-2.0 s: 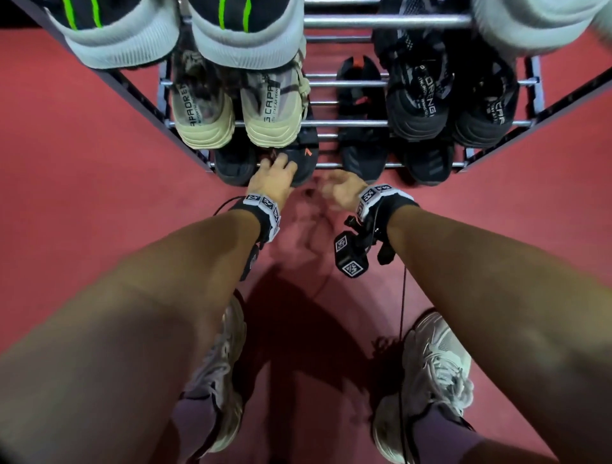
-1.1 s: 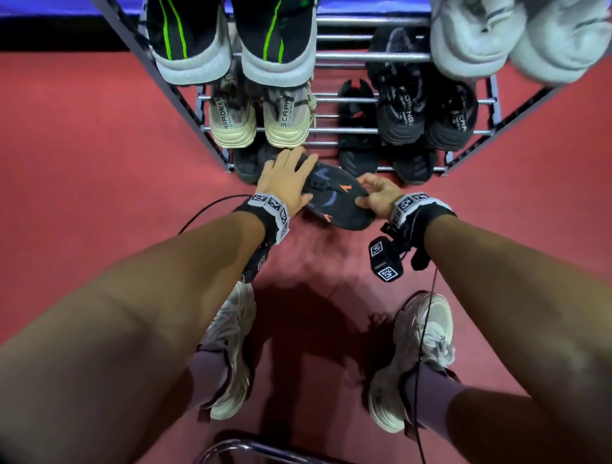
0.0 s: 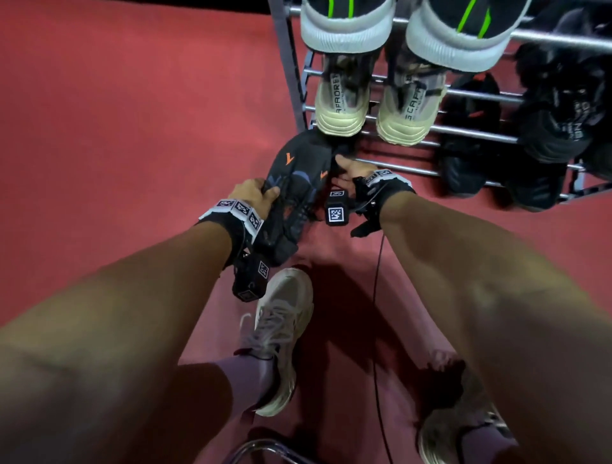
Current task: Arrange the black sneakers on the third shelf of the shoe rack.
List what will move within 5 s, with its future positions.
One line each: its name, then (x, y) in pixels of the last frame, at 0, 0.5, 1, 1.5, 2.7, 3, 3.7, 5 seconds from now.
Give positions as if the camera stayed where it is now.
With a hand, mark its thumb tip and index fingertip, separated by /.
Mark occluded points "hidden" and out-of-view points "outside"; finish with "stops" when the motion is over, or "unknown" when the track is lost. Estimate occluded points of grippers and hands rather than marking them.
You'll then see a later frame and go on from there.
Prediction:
black sneaker with orange V marks: (293, 194) (303, 199) (338, 190) (352, 179) (345, 156) stops
black sneaker with grey heel: (344, 144) (372, 150) (400, 158) (402, 159) (396, 161) (392, 160) (403, 155) (404, 146)
left hand: (277, 189)/(268, 194) (288, 195)/(282, 202) (326, 175)/(322, 188) (342, 159)/(335, 175) unknown

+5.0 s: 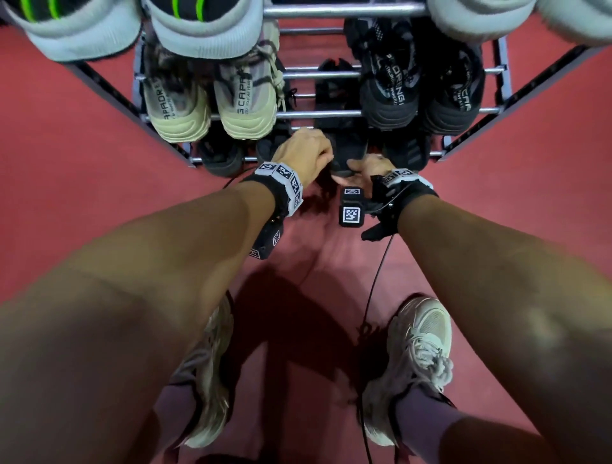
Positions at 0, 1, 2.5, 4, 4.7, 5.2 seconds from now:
black sneaker with red heel tab: (340, 124) (353, 224) (341, 132) (359, 134) (359, 134) (363, 142)
black sneaker with red heel tab: (406, 149) (406, 149) (408, 149) (375, 210) (397, 191) (416, 160)
left hand: (327, 154)/(325, 158) (345, 220)/(331, 222) (332, 168)/(331, 147) (348, 205)/(347, 184) (390, 177)/(374, 181) (365, 154)/(356, 139)
right hand: (350, 166)/(348, 165) (400, 196)/(390, 156) (408, 168)/(405, 169) (435, 210)/(418, 192) (404, 232)/(403, 216) (416, 165)/(414, 168)

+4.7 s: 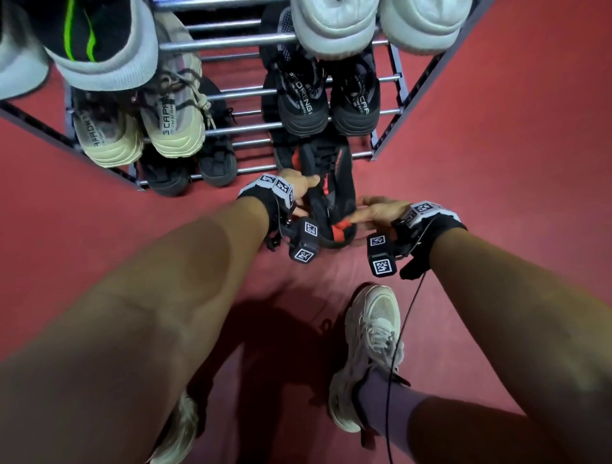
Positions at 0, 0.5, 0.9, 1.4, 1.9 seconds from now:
black sneaker with red heel tab: (329, 189) (343, 161) (341, 155) (339, 148) (338, 151)
left hand: (322, 178)/(312, 184) (298, 160)/(290, 147) (304, 167)/(292, 142) (311, 169)/(298, 148) (303, 177)/(292, 149)
right hand: (337, 225)/(341, 212) (346, 164)/(345, 168) unknown

